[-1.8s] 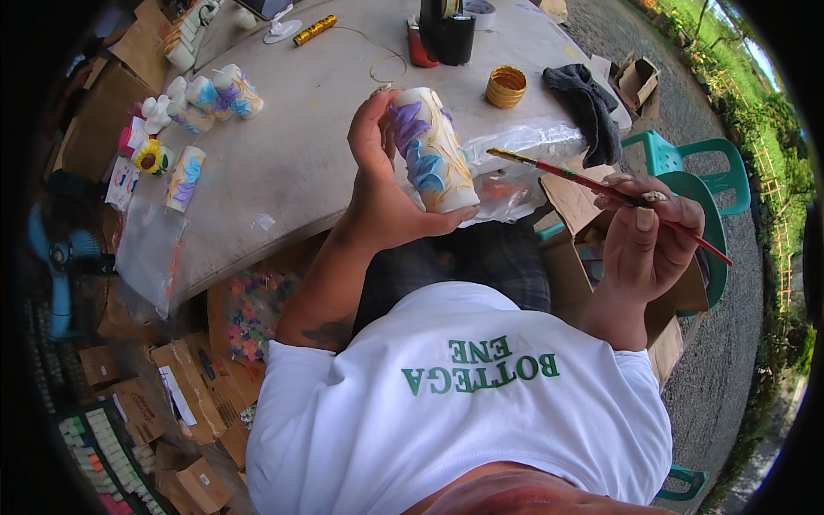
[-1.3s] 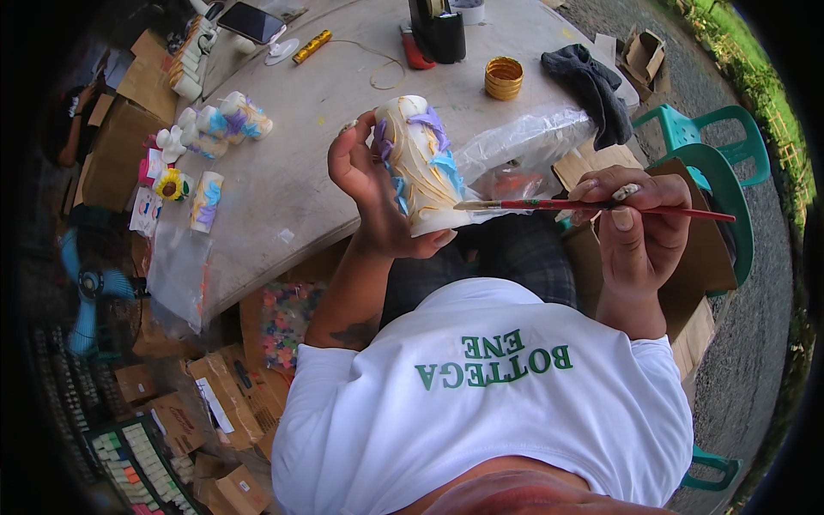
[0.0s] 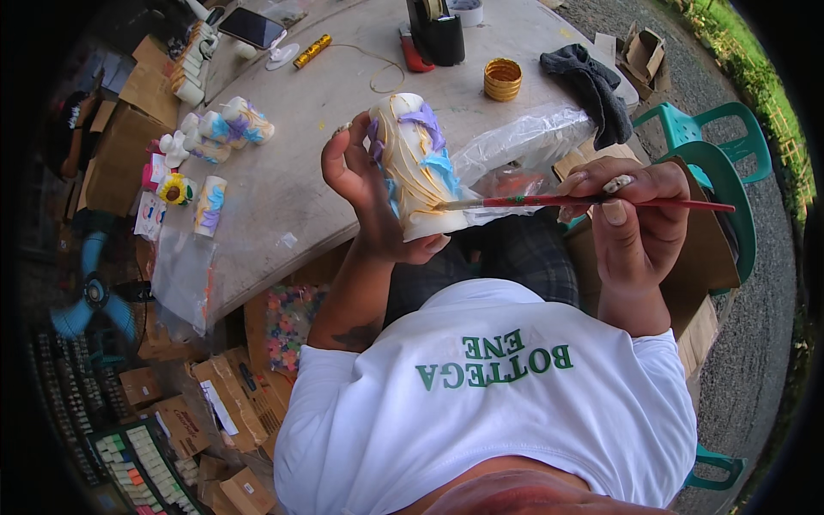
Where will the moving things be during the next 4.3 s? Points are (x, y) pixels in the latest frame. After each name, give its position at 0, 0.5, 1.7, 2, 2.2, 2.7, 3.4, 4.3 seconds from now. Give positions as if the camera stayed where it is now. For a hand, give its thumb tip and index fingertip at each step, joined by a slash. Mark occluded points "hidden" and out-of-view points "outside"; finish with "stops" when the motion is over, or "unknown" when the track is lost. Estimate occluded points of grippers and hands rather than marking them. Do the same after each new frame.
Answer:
white candle with purple and blue flowers: (416, 165) (408, 165) (405, 161) (405, 150) (426, 157) (468, 178) (450, 197) (445, 196)
red paintbrush: (586, 201) (576, 185) (591, 220) (612, 147) (538, 132) (556, 128) (665, 134) (629, 80)
left hand: (447, 232)/(330, 128) (405, 233)/(337, 122) (400, 225)/(334, 121) (352, 175)/(364, 114) (372, 197)/(383, 113) (471, 268)/(409, 107) (468, 256)/(406, 128) (461, 244)/(415, 142)
right hand: (606, 205)/(628, 184) (608, 189)/(626, 168) (607, 239)/(634, 215) (602, 161)/(587, 134) (487, 248)/(532, 111) (484, 265)/(556, 102) (682, 169)/(660, 124) (621, 82)/(615, 67)

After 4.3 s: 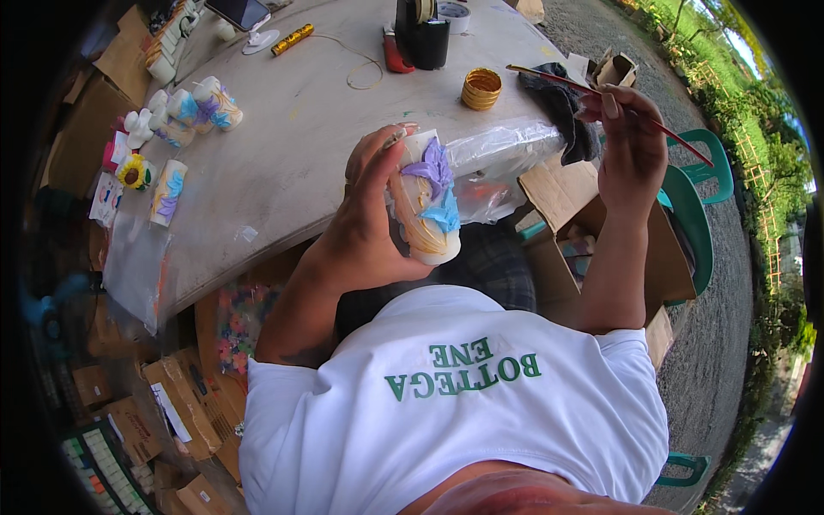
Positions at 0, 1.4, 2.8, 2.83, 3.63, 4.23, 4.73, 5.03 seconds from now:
white candle with purple and blue flowers: (425, 197) (440, 200) (434, 196) (434, 196) (433, 186) (433, 183) (430, 182) (420, 177)
red paintbrush: (615, 103) (564, 176) (559, 206) (559, 206) (557, 200) (571, 186) (584, 189) (577, 181)
left hand: (432, 248)/(406, 138) (446, 253)/(430, 145) (442, 251)/(420, 140) (442, 251)/(420, 140) (443, 241)/(431, 135) (443, 240)/(430, 142) (443, 236)/(407, 132) (438, 226)/(369, 121)
right hand: (608, 104)/(604, 90) (568, 190)/(579, 176) (550, 211)/(567, 203) (550, 211)/(566, 203) (546, 206)/(561, 197) (561, 198)/(578, 185) (579, 200)/(598, 189) (575, 194)/(590, 178)

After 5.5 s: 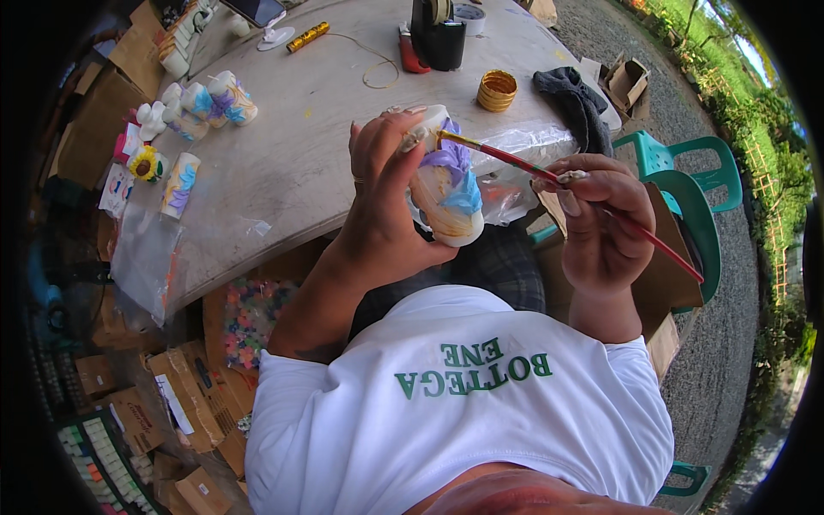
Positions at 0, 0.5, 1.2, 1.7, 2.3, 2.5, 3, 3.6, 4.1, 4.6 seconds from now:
white candle with purple and blue flowers: (445, 178) (436, 176) (428, 176) (426, 175) (423, 174) (423, 173) (421, 171) stops
red paintbrush: (577, 188) (611, 173) (578, 228) (572, 218) (579, 220) (575, 222) (583, 224) (566, 227) (578, 217) (577, 220)
left hand: (453, 224)/(425, 136) (455, 230)/(383, 120) (443, 239)/(357, 104) stops
right hand: (563, 193)/(575, 179) (611, 188)/(627, 173) (582, 234)/(591, 221) (577, 224)/(586, 214) (584, 229)/(593, 217) (582, 229)/(590, 220) (593, 233)/(600, 221) (565, 235)/(572, 223) (588, 224)/(595, 212) (587, 228)/(596, 217)

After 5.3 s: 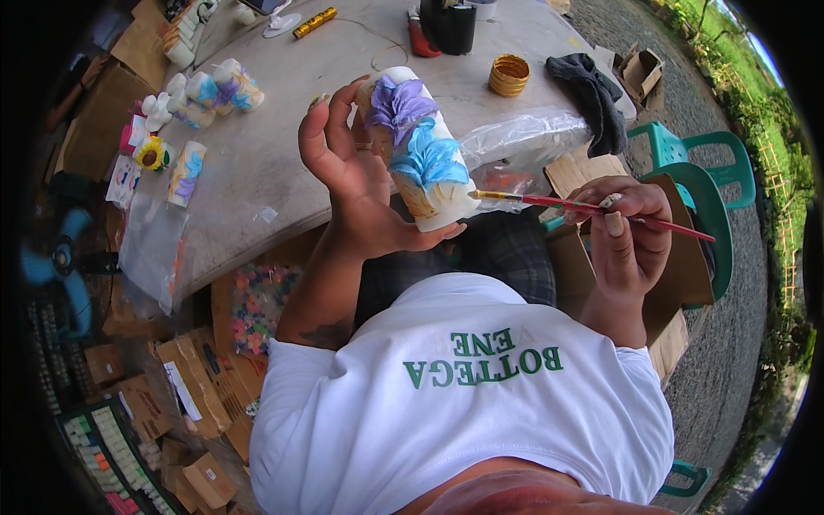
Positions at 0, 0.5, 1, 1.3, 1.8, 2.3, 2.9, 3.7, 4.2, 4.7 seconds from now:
white candle with purple and blue flowers: (418, 148) (417, 148) (441, 155) (469, 176) (450, 175) (438, 145) (431, 136) (433, 144) stops
red paintbrush: (594, 209) (592, 218) (559, 140) (547, 137) (616, 120) (551, 63) (603, 140) (578, 208) stops
left hand: (458, 220)/(315, 102) (460, 216)/(314, 112) (462, 238)/(352, 100) (471, 280)/(377, 99) (463, 248)/(381, 100) (459, 205)/(382, 92) (454, 193)/(386, 90) (461, 203)/(383, 103) (459, 199)/(375, 98) (460, 200)/(376, 100)
right hand: (609, 218)/(617, 204) (602, 226)/(611, 211) (532, 257)/(549, 116) (499, 273)/(543, 98) (579, 135)/(587, 74) (535, 67)/(534, 64) (626, 144)/(616, 128) (588, 212)/(584, 199) (592, 207)/(589, 192) (586, 210)/(582, 194)

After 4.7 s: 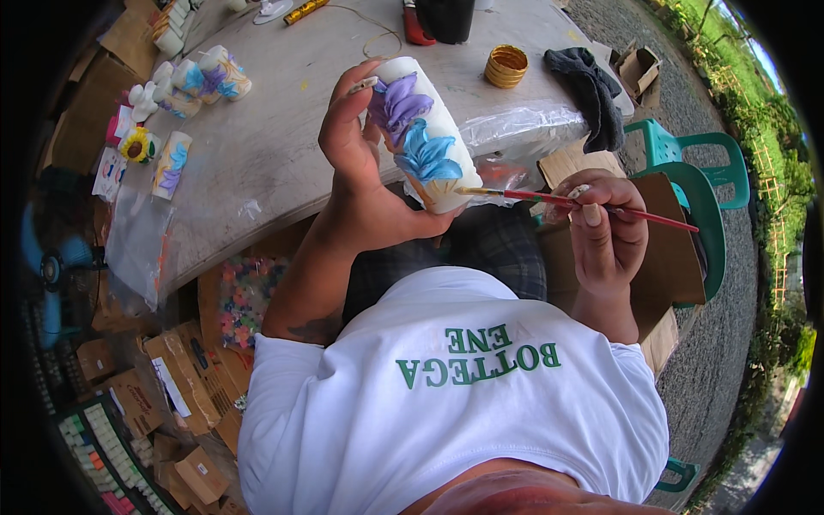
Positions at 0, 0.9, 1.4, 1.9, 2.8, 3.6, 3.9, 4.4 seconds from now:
white candle with purple and blue flowers: (424, 134) (423, 136) (423, 140) (424, 142) (423, 144) (443, 162) stops
red paintbrush: (578, 203) (585, 190) (588, 199) (586, 192) (584, 196) (581, 174) stops
left hand: (453, 194)/(367, 86) (450, 196)/(368, 93) (461, 203)/(358, 95) (462, 208)/(352, 99) (462, 209)/(353, 106) (460, 231)/(399, 117) (459, 228)/(407, 126) (456, 227)/(403, 126)
right hand: (587, 209)/(583, 192) (597, 193)/(593, 177) (600, 204)/(598, 189) (600, 200)/(597, 182) (599, 204)/(596, 186) (602, 182)/(595, 161) stops

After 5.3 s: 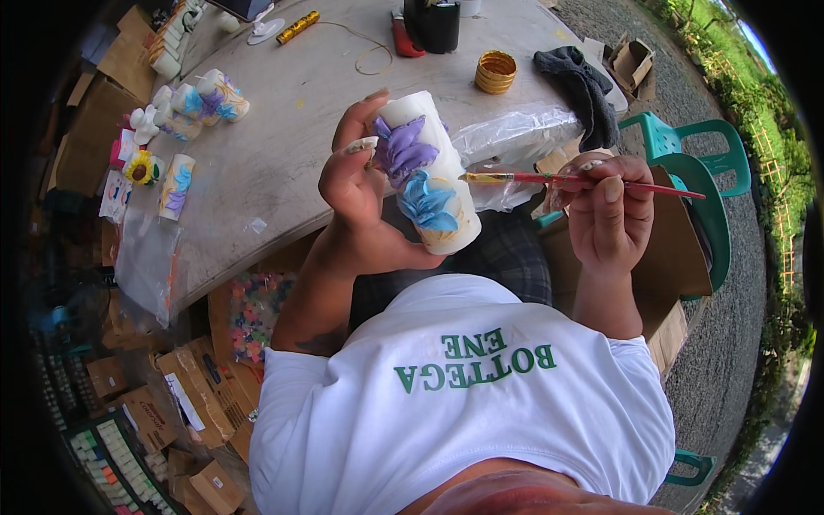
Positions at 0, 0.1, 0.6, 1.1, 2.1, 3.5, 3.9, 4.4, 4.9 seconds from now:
white candle with purple and blue flowers: (427, 173) (430, 174) (434, 172) (431, 171) (425, 178) (395, 73) (396, 89) (398, 132) (405, 141)
red paintbrush: (583, 182) (587, 179) (578, 182) (575, 182) (575, 148) (573, 84) (551, 107) (532, 113) (530, 122)
left hand: (453, 237)/(377, 147) (453, 236)/(382, 153) (456, 230)/(383, 146) (453, 231)/(383, 156) (459, 249)/(363, 159) (356, 73)/(381, 38) (424, 152)/(327, 41) (408, 181)/(374, 86) (425, 198)/(404, 112)
right hand: (608, 185)/(599, 167) (608, 184)/(601, 166) (593, 184)/(591, 169) (590, 186)/(587, 171) (598, 148)/(587, 135) (604, 85)/(597, 80) (580, 102)/(581, 96) (550, 106)/(552, 100) (537, 119)/(546, 111)

